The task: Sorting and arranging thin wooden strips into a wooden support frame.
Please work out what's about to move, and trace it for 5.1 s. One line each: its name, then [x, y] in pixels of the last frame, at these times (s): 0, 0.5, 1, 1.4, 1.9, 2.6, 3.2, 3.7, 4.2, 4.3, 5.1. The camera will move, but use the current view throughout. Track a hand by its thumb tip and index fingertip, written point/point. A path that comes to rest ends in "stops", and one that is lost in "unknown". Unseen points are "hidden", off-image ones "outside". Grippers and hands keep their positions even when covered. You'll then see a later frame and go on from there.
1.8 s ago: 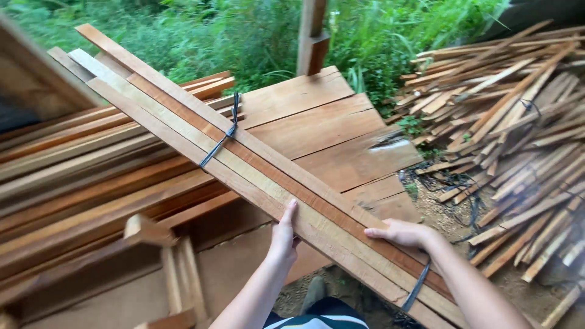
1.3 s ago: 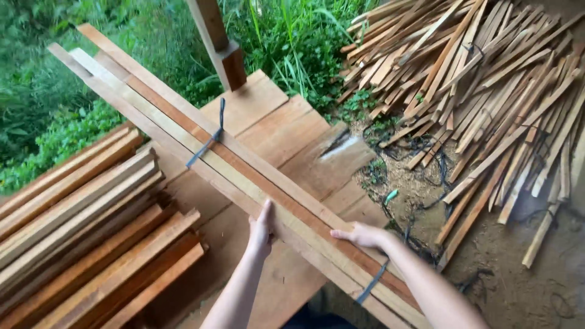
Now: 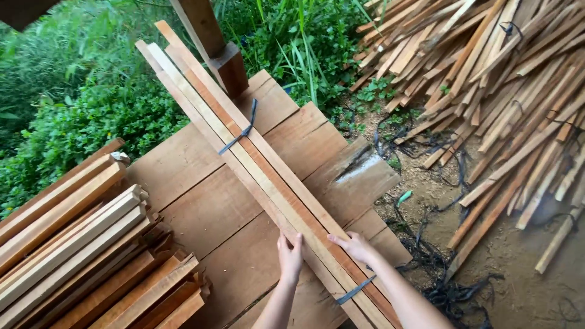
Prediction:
tied bundle of wooden strips: [292, 210] [280, 206] [282, 204] [280, 196] [268, 193] [274, 195] stops
left hand: [299, 236]/[285, 228] [285, 233]/[275, 224] [289, 235]/[268, 223] [296, 234]/[275, 224] [331, 290]/[308, 277] outside/[244, 319] outside outside outside outside outside
right hand: [329, 238]/[342, 241] [317, 233]/[330, 238] [333, 234]/[335, 230] [339, 238]/[342, 233] [359, 276]/[367, 275] [300, 327]/[308, 303] outside outside outside outside outside

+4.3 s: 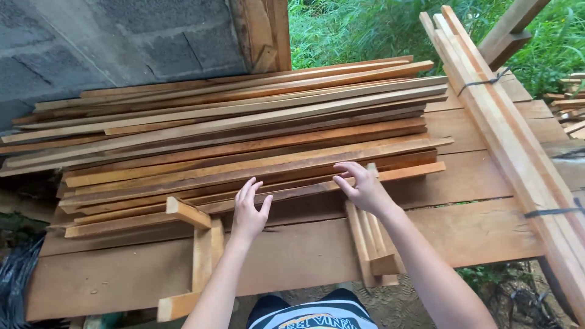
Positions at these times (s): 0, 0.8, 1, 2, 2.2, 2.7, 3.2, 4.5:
dark brown wooden strip: [261, 166] [261, 166] [261, 166] [256, 156] [259, 174] [275, 228] [277, 226] [278, 270]
left hand: [272, 197]/[263, 183] [254, 196]/[248, 184] [253, 187]/[248, 176] [222, 170]/[218, 154] [219, 185]/[217, 177] [246, 246]/[246, 232] [245, 238]/[248, 229] [255, 280]/[247, 270]
right hand: [337, 179]/[333, 169] [283, 198]/[282, 189] [282, 187]/[281, 181] [297, 161]/[298, 145] [287, 170]/[304, 171] [302, 229]/[307, 217] [304, 225]/[303, 215] [301, 275]/[309, 260]

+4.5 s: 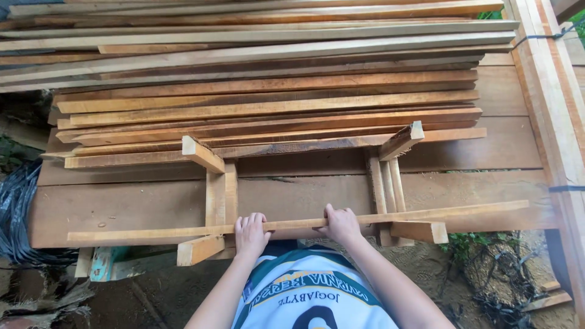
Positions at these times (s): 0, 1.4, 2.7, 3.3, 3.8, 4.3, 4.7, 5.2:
orange wooden strip with a slanted end: [274, 129] [274, 129] [278, 123] [281, 137] [289, 114] [298, 182] [306, 190] [305, 209]
left hand: [270, 234]/[263, 223] [278, 221]/[267, 226] [262, 149]/[259, 132] [247, 151]/[249, 135] [260, 130]/[258, 116] [272, 201]/[271, 185] [280, 204]/[276, 192] [285, 227]/[276, 210]
right hand: [319, 232]/[328, 218] [304, 226]/[321, 221] [315, 140]/[330, 117] [328, 149]/[330, 129] [339, 123]/[344, 102] [333, 194]/[336, 183] [324, 199]/[333, 188] [314, 214]/[324, 205]

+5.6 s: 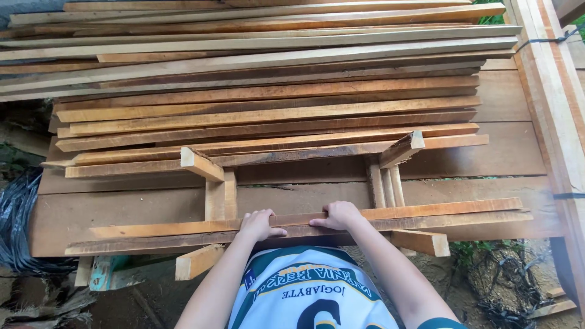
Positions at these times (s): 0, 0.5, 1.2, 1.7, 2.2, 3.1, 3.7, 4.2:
golden orange wooden strip: [277, 143] [277, 143] [277, 143] [277, 143] [277, 143] [277, 143] [280, 129] [281, 122]
left hand: [285, 234]/[273, 220] [285, 236]/[273, 222] [286, 237]/[273, 218] [285, 234]/[275, 219] [285, 235]/[277, 220] [286, 236]/[279, 220] [274, 156]/[264, 143] [274, 149]/[267, 136]
right hand: [310, 223]/[327, 219] [308, 222]/[326, 221] [312, 218]/[321, 212] [305, 222]/[319, 216] [306, 219]/[312, 211] [307, 216]/[315, 212] [305, 149]/[312, 134] [304, 147]/[311, 128]

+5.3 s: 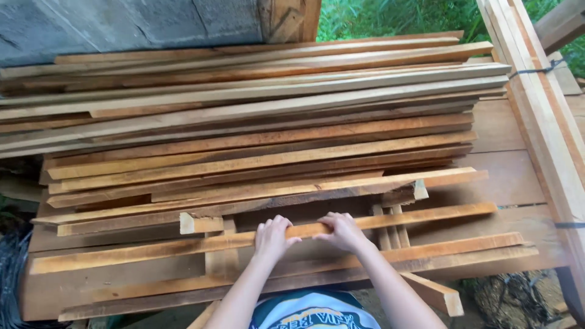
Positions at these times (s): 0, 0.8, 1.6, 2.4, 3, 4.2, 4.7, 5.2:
golden orange wooden strip: [288, 233] [299, 255] stops
wooden strip with dark bark edge: [277, 201] [277, 201] [277, 201] [277, 201] [277, 201] [277, 201] [280, 202] [291, 200]
left hand: [296, 242]/[289, 229] [293, 282]/[277, 246] [288, 288]/[272, 250] [292, 281]/[279, 247] [290, 278]/[277, 251] [288, 264]/[277, 247] [248, 211]/[248, 195] [256, 212]/[258, 199]
right hand: [318, 240]/[318, 224] [312, 254]/[322, 245] [307, 256]/[323, 243] [307, 257]/[321, 248] [307, 256]/[317, 245] [300, 259]/[313, 249] [312, 211]/[309, 185] [332, 198]/[322, 185]

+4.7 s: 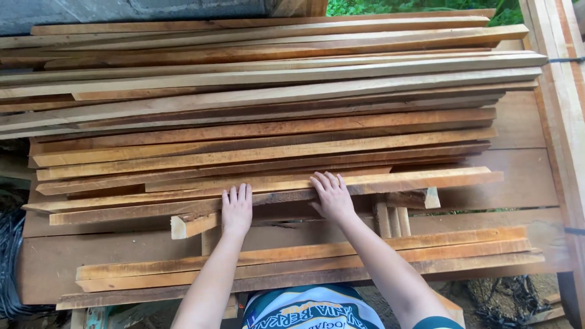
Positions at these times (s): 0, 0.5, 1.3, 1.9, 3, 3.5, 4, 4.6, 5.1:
pale pointed wooden strip: [270, 187] [270, 187] [270, 187] [304, 183] [307, 245] [305, 226] [299, 246] [303, 247] [296, 245]
wooden strip with dark bark edge: [282, 196] [293, 192] [287, 172] [280, 175] stops
left hand: [247, 202]/[248, 186] [256, 202]/[258, 189] [269, 181]/[268, 174] [260, 193]/[263, 184] [284, 248]/[280, 233] [283, 234]/[277, 217] [290, 259]/[271, 228] [295, 283]/[280, 246] unknown
right hand: [315, 205]/[313, 178] [335, 192]/[326, 178] [331, 159]/[340, 159] [332, 192]/[331, 179] [318, 239]/[336, 231] [315, 229]/[326, 216] [310, 239]/[323, 231] [311, 240]/[324, 228] [299, 238]/[310, 229]

